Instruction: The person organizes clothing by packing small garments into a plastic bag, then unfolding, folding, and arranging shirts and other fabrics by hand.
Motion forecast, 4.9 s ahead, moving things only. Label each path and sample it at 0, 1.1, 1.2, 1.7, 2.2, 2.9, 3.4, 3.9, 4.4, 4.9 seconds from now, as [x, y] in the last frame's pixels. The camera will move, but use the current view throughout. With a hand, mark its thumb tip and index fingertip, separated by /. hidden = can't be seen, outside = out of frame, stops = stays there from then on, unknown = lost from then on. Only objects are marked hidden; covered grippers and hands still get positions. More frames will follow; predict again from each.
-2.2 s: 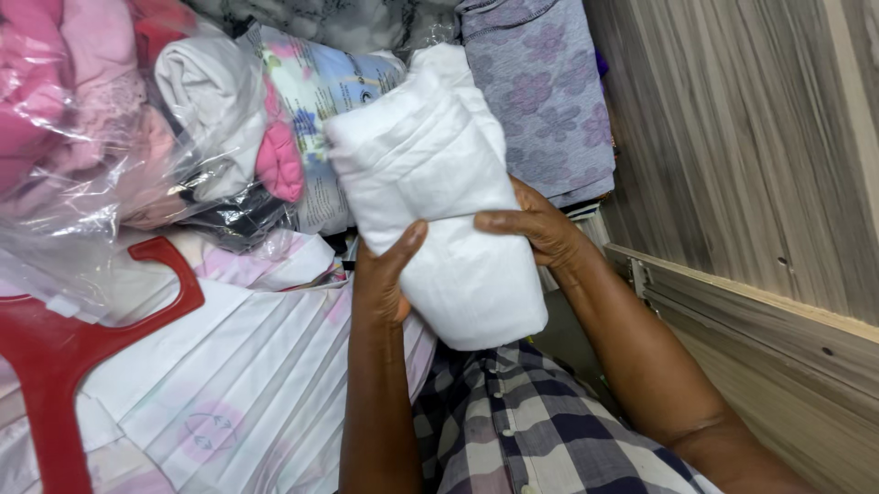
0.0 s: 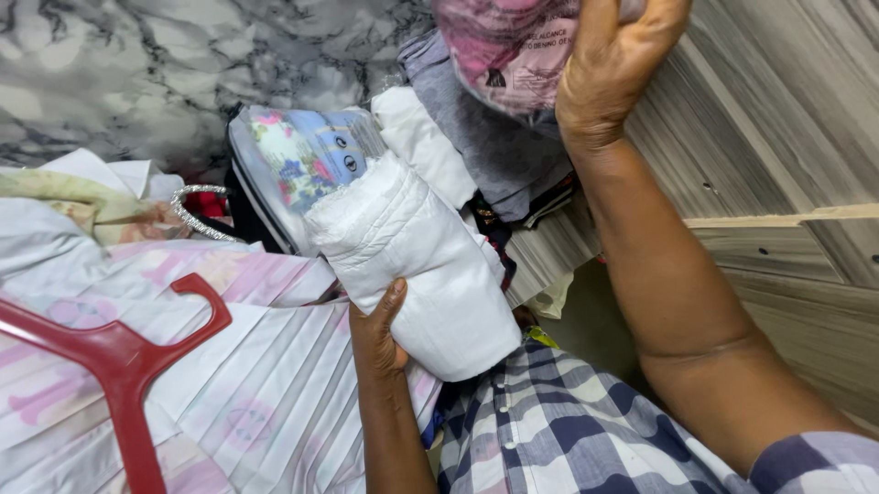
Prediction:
folded white ruffled clothing: [415, 268] [332, 344] [334, 350] [322, 360] [306, 377] [288, 369] [256, 381] [235, 403] [258, 402] [265, 398]
white soft package with blue floral front: [309, 158] [309, 158] [309, 158] [287, 181] [436, 185] [530, 258] [496, 247] [503, 240] stops
left hand: [405, 284]/[383, 256] [332, 388]/[306, 353] [331, 393]/[305, 358] [317, 405]/[291, 373] [309, 410]/[286, 374] [306, 395]/[289, 354] [276, 453]/[257, 411] [265, 458]/[213, 446] [295, 454]/[239, 449] [297, 448]/[254, 446]

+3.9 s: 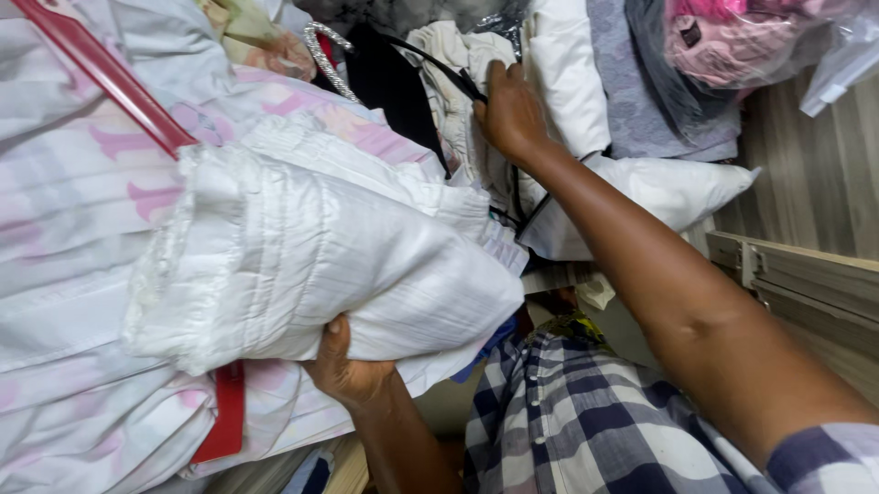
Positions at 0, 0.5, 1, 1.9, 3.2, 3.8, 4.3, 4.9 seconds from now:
folded white ruffled clothing: [323, 254] [337, 263] [348, 261] [371, 236] [288, 239] [293, 262] [296, 272] [249, 239]
crumpled off-white garment: [460, 89] [467, 111] [471, 103] [693, 52] [602, 160] stops
small cream cloth: hidden hidden hidden [506, 129] [506, 129] [452, 102] [475, 134] [716, 109]
left hand: [339, 321]/[288, 286] [359, 328]/[305, 299] [364, 323]/[326, 304] [380, 299]/[335, 262] [325, 305]/[273, 279] [344, 329]/[317, 318] [336, 340]/[288, 318] [271, 319]/[230, 295]
right hand: [483, 104]/[488, 80] [467, 91]/[462, 75] [458, 92]/[474, 62] [683, 51]/[689, 25] [519, 94]/[555, 42] [482, 138]/[474, 98] [491, 130]/[486, 113] [685, 177]/[678, 131]

